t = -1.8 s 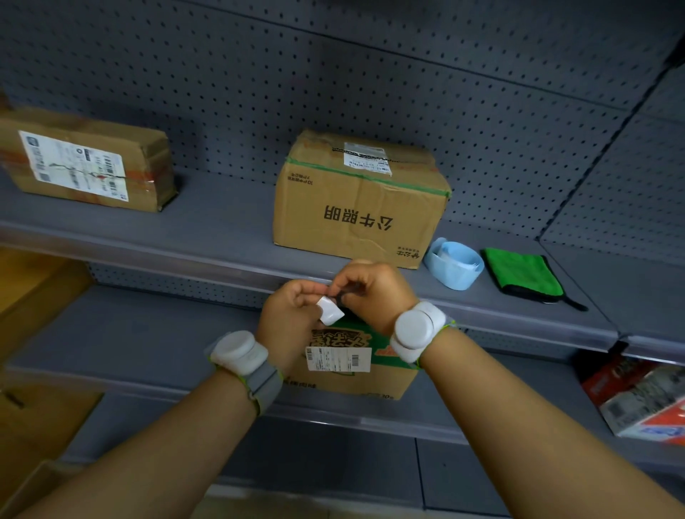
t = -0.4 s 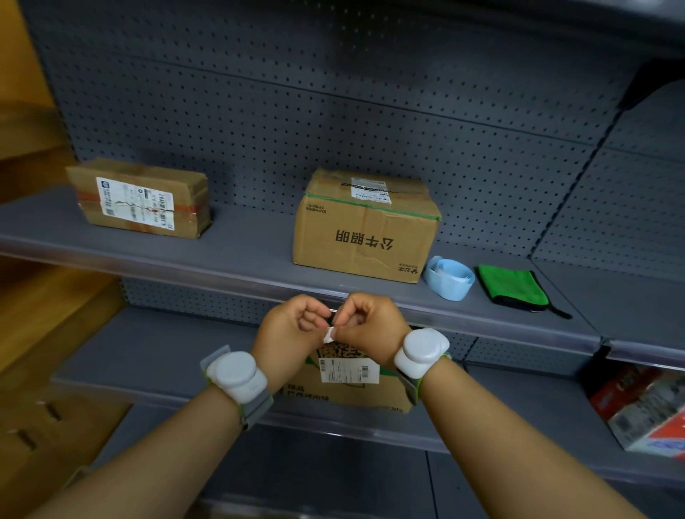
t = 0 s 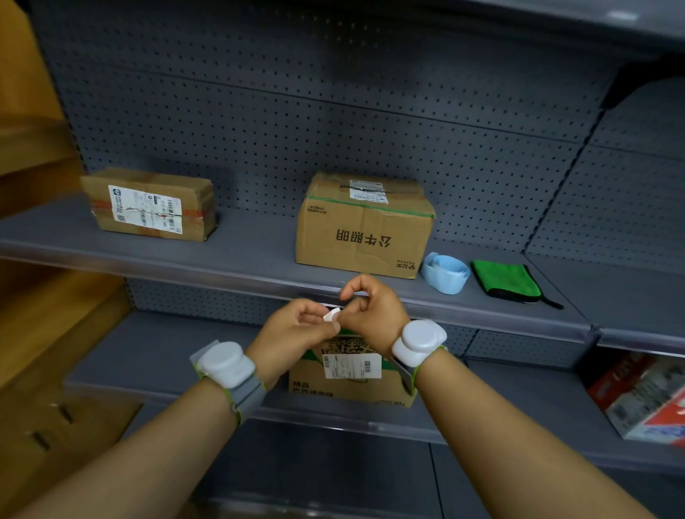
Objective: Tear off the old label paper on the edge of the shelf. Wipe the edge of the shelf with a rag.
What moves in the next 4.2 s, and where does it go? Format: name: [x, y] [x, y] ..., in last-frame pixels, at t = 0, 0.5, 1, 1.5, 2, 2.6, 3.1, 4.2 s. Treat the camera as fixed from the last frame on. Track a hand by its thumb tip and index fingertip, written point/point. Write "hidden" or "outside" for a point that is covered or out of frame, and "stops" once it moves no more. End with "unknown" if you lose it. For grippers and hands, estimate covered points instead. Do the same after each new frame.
small crumpled white paper label: [332, 315] [317, 321] [287, 331] [239, 323] [120, 338] [56, 423] [46, 506] hidden
left hand: [335, 324]/[331, 316] [308, 319]/[314, 321] [281, 330]/[278, 324] [232, 328]/[238, 323] [122, 340]/[129, 340] [58, 420]/[47, 424] [40, 480]/[34, 482] [219, 244]/[215, 258]
right hand: [335, 318]/[343, 300] [318, 333]/[315, 312] [287, 344]/[291, 320] [238, 331]/[240, 314] [143, 333]/[129, 320] [113, 401]/[95, 391] [108, 460]/[95, 448] [245, 269]/[234, 260]

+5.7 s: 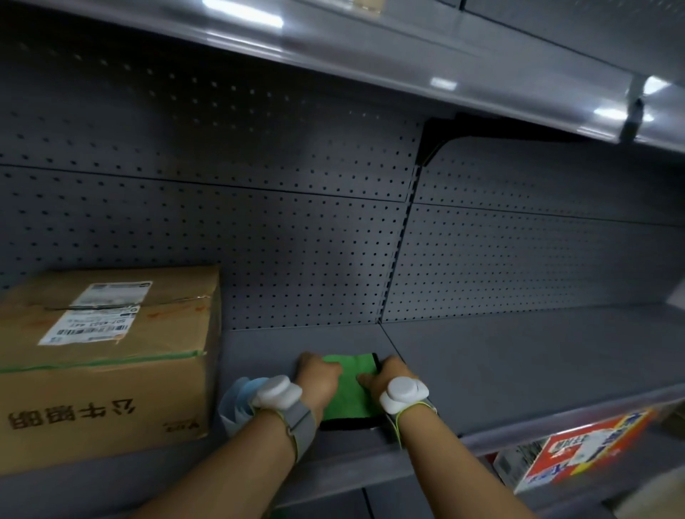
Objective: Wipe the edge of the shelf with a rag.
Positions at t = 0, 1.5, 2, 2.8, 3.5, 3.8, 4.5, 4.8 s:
green rag with black trim: [349, 388] outside outside outside outside outside outside outside
left hand: [336, 370]/[329, 367] outside outside/[4, 518] outside outside/[2, 504] outside/[6, 501] outside outside/[0, 508]
right hand: [354, 374]/[380, 372] outside/[165, 459] outside/[163, 452] outside/[28, 484] outside/[173, 449] outside/[218, 467] outside/[27, 500] outside/[91, 489]

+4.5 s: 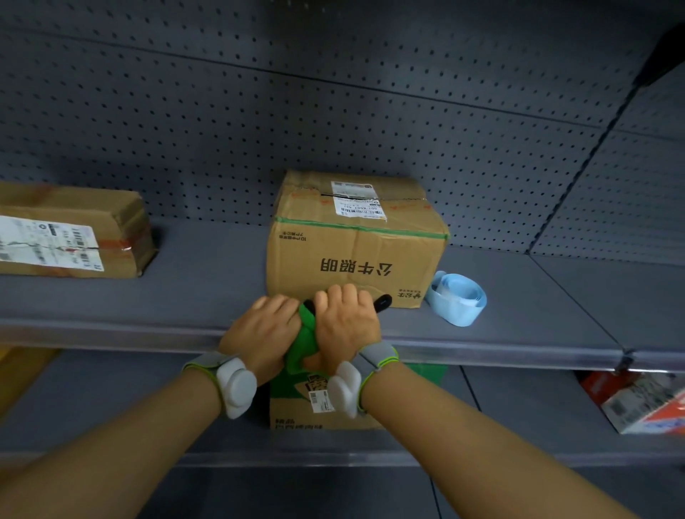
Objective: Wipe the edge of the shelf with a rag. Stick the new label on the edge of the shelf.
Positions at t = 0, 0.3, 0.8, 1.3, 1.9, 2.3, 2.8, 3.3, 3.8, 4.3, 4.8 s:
green rag with black trim: [304, 342] [335, 344] [388, 343] [440, 357] [564, 273] [564, 272] [537, 294] stops
light blue roll of labels: [457, 299] [457, 299] [457, 299] [457, 299] [457, 299] [457, 299] [457, 299] [472, 291] stops
left hand: [282, 341]/[289, 332] [277, 354]/[307, 320] [274, 359]/[307, 318] [298, 369]/[311, 314] [535, 276]/[551, 274] [537, 253]/[539, 262] [500, 279]/[506, 276] [478, 291]/[469, 289] [486, 286]/[489, 281] [465, 269]/[478, 273] [477, 267]/[496, 258]
right hand: [310, 345]/[328, 317] [332, 358]/[362, 320] [379, 382]/[415, 329] [434, 355]/[463, 317] [563, 248]/[561, 240] [580, 279]/[600, 261] [533, 273]/[549, 250] [509, 265]/[509, 243] [496, 276]/[487, 267] [496, 270]/[486, 262] [499, 269]/[489, 261]

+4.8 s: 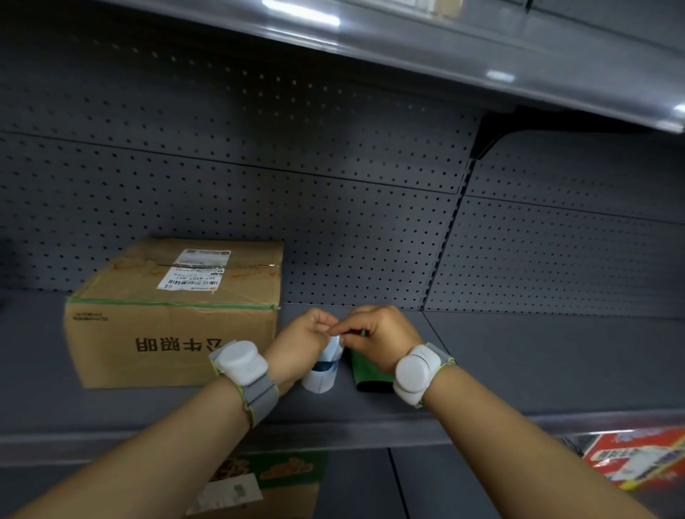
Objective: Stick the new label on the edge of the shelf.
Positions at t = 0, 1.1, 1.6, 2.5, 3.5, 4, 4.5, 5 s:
flat white rectangular label: [333, 347] [360, 316] [270, 339] [210, 387] [196, 419] [164, 456] [161, 449] [160, 448]
left hand: [322, 336]/[338, 327] [316, 343]/[335, 340] [275, 400]/[284, 428] [85, 451]/[80, 481] [108, 443]/[107, 461] [135, 444]/[136, 460] [147, 444]/[134, 464] [145, 442]/[135, 465]
right hand: [340, 338]/[328, 330] [373, 311]/[373, 308] [283, 328]/[279, 325] [225, 379]/[216, 377] [214, 413]/[203, 411] [178, 450]/[186, 418] [176, 440]/[196, 415] [180, 437]/[197, 418]

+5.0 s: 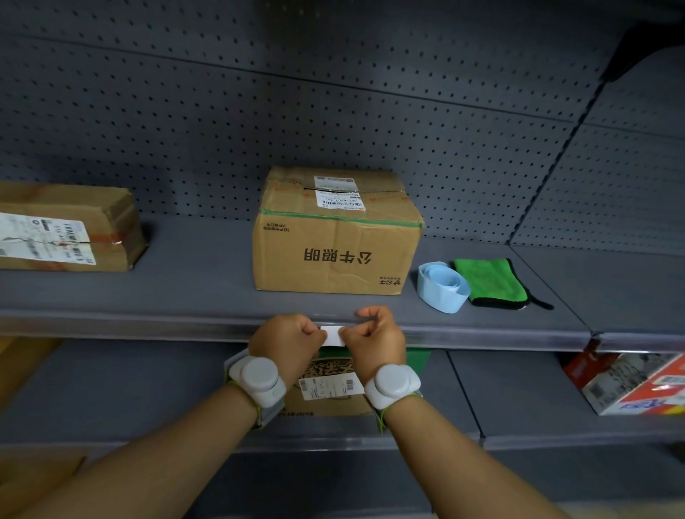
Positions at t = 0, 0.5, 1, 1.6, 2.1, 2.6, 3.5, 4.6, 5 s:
left hand: [325, 328]/[320, 344] [322, 325]/[317, 344] [321, 323]/[312, 343] [320, 322]/[312, 341] [318, 323]/[308, 343] [318, 323]/[309, 340] [309, 315]/[286, 337] [297, 366]/[288, 358] [302, 339]/[282, 347]
right hand: [344, 328]/[356, 315] [343, 328]/[355, 315] [346, 327]/[357, 313] [348, 325]/[356, 313] [352, 325]/[357, 313] [346, 325]/[356, 312] [350, 329]/[347, 340] [340, 343]/[338, 351] [318, 343]/[315, 357]

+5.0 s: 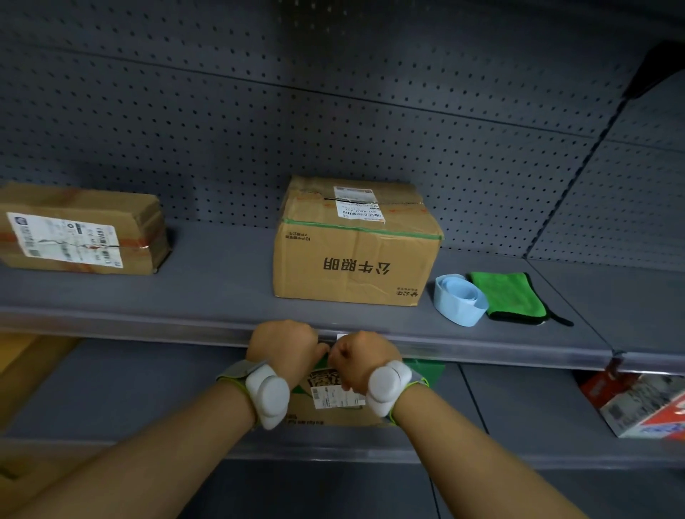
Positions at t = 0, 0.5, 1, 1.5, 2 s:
left hand: [319, 347]/[300, 355] [341, 339]/[311, 346] [349, 321]/[317, 338] [349, 337]/[319, 341] [347, 332]/[316, 339]
right hand: [335, 352]/[332, 366] [356, 342]/[352, 353] [350, 336]/[374, 341] [347, 345]/[374, 347] [357, 329]/[376, 341]

